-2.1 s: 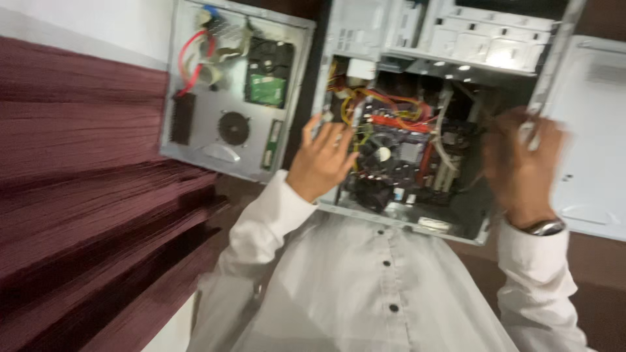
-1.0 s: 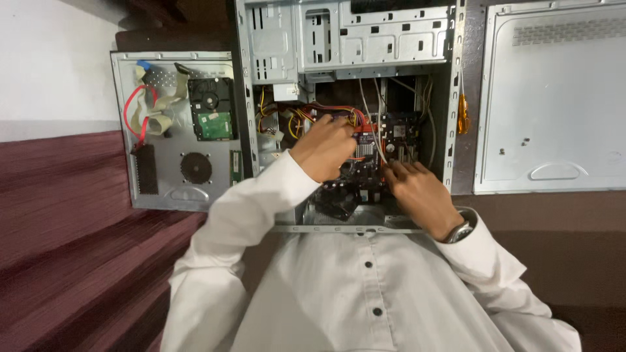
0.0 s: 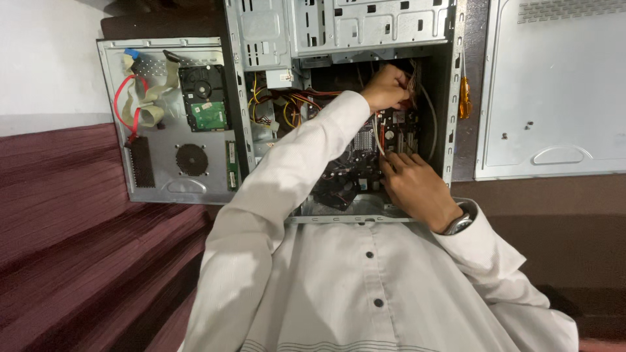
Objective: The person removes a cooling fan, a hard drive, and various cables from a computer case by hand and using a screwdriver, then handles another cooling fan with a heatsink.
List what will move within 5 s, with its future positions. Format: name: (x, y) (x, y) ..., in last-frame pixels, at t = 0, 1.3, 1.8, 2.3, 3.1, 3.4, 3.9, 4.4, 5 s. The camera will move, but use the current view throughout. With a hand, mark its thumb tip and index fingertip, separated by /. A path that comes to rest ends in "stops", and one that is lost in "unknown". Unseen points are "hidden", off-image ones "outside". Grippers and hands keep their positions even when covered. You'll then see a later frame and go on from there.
black cooling fan: (336, 191) (336, 191) (336, 191) (336, 191) (337, 190) (339, 190) (344, 181) (370, 139) (339, 118)
blue-handled screwdriver: hidden (564, 130) hidden hidden (453, 131) (466, 126) hidden hidden hidden
left hand: (411, 96)/(411, 90) (388, 156)/(386, 146) (389, 157)/(388, 148) (392, 151)/(396, 142) (329, 187)/(327, 180) (330, 180)/(331, 189) (334, 174)/(329, 181) (315, 165)/(318, 132) (218, 109)/(167, 108)
right hand: (386, 179)/(381, 163) (554, 138)/(585, 130) unknown

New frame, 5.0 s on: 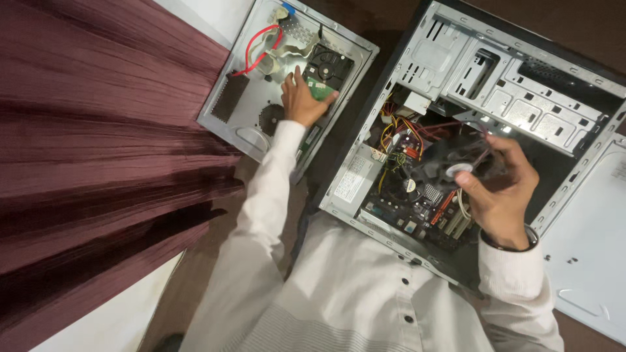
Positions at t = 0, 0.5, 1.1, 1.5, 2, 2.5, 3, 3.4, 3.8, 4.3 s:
black cooling fan: (462, 164) (467, 167) (486, 193) (488, 211) (506, 205) (515, 205) (473, 199) (385, 155) (302, 128) (314, 126)
hard drive: (326, 74) (321, 85) (497, 155) (513, 198) (475, 171) (511, 177) (501, 180) (586, 212) outside outside
left hand: (339, 93)/(297, 66) (332, 119)/(291, 75) (501, 219)/(469, 143) (504, 231)/(518, 172) (487, 197)/(465, 141) (510, 211)/(505, 189) (488, 201)/(502, 184) (374, 155)/(416, 120) (298, 128)/(317, 108) (314, 123)/(323, 102)
right hand: (462, 174)/(487, 143) (461, 175)/(471, 154) (508, 215)/(508, 193) (507, 222)/(547, 204) (512, 219)/(580, 199) (534, 224)/(601, 201) (495, 225)/(507, 207) (582, 242)/(597, 220) outside outside

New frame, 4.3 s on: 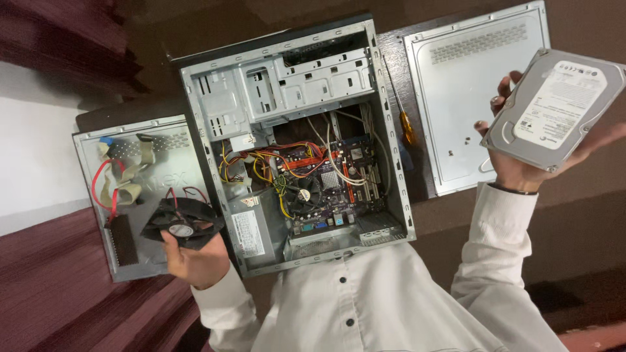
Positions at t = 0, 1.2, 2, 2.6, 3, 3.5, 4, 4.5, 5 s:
black cooling fan: (183, 224) (186, 225) (188, 223) (185, 224) (186, 221) (307, 183) (447, 102) (482, 51) (467, 50)
hard drive: (556, 110) (487, 53) (463, 57) (429, 67) (433, 64) (434, 70) stops
left hand: (164, 235)/(163, 209) (166, 236)/(171, 211) (167, 234)/(167, 211) (172, 230)/(159, 210) (173, 230)/(169, 210) (299, 189)/(305, 182) (338, 207)/(301, 157) (274, 204)/(247, 174) (265, 206)/(256, 188)
right hand: (622, 135)/(519, 71) (499, 56)/(513, 39) (469, 60)/(477, 40) (408, 83)/(434, 60) (412, 72)/(442, 50) (400, 105)/(397, 92) (469, 99)/(475, 81) (494, 39)/(504, 29) (463, 56)/(460, 39)

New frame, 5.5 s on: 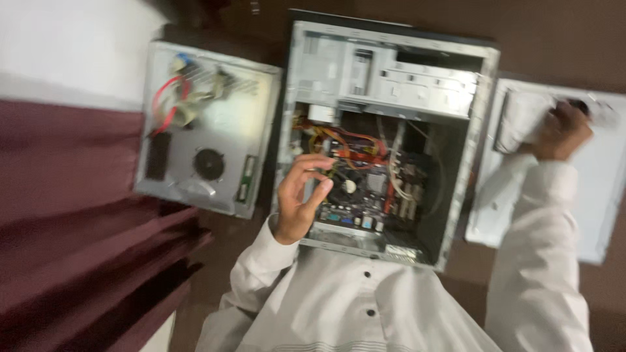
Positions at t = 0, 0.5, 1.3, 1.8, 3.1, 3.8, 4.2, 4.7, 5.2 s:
black cooling fan: (573, 110) (584, 129) stops
red SATA cable: (166, 102) (176, 94) (206, 115) (365, 166) (435, 127) (415, 148) (409, 173) (403, 172) (405, 180)
left hand: (328, 179)/(330, 167) (210, 124)/(168, 94) (204, 146)/(197, 137) (392, 199)/(392, 136) (422, 133)/(410, 128) (412, 173)/(424, 175) (402, 191)/(415, 194) (412, 182)/(401, 171) (399, 191)/(396, 174)
right hand: (568, 102)/(562, 105) (541, 136)/(547, 129) (417, 201)/(425, 165) (446, 191)/(464, 175) (483, 144)/(466, 146) (436, 139)/(434, 135) (435, 173)/(437, 170) (411, 212)/(424, 201) (442, 221)/(440, 214)

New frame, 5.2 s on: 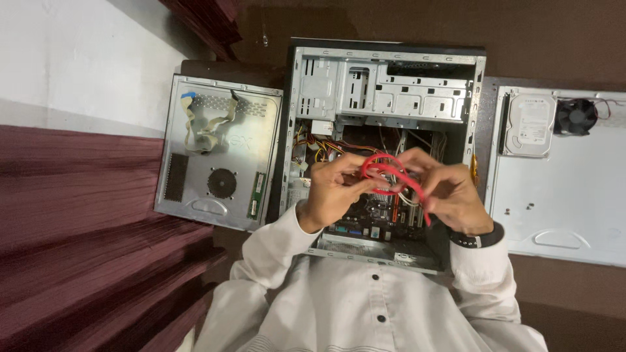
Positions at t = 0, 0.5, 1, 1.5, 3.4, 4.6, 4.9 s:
red SATA cable: (391, 176) (386, 182) (391, 187) (384, 179) hidden outside outside
beige ribbon cable: (205, 126) (205, 126) (205, 126) (205, 126) (182, 109) (373, 157) (397, 182)
left hand: (383, 185)/(379, 169) (392, 191)/(385, 174) (397, 195)/(394, 175) (388, 180)/(379, 163) (187, 111)/(185, 118) (367, 161)/(363, 132) (381, 207)/(409, 169)
right hand: (422, 206)/(421, 200) (410, 180)/(414, 164) (410, 171)/(413, 158) (412, 187)/(416, 170) (508, 145)/(513, 146) (411, 207)/(406, 179) (409, 203)/(416, 201)

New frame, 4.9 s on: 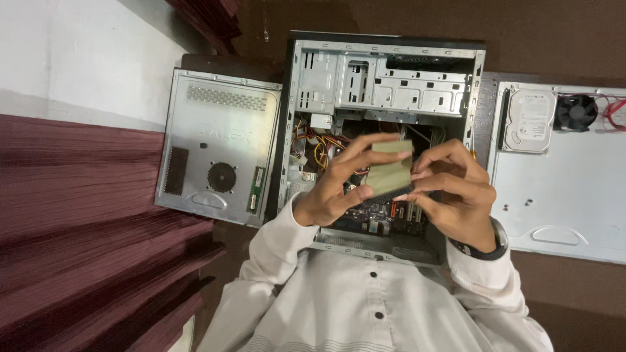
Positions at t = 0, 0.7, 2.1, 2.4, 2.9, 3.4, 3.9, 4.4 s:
beige ribbon cable: (389, 169) (384, 154) (501, 101) (498, 103) (525, 87) (411, 173) (283, 163) (178, 107)
left hand: (374, 193)/(402, 157) (369, 184)/(367, 166) (335, 175)/(336, 168) (328, 169)/(329, 163) (347, 173)/(349, 166) (425, 206)/(409, 136) (316, 187)/(329, 155) (211, 108)/(196, 103)
right hand: (402, 191)/(409, 189) (394, 181)/(401, 167) (488, 121)/(510, 105) (483, 133)/(508, 105) (532, 108)/(535, 107) (450, 189)/(459, 187) (320, 148)/(324, 129) (326, 149)/(321, 111)

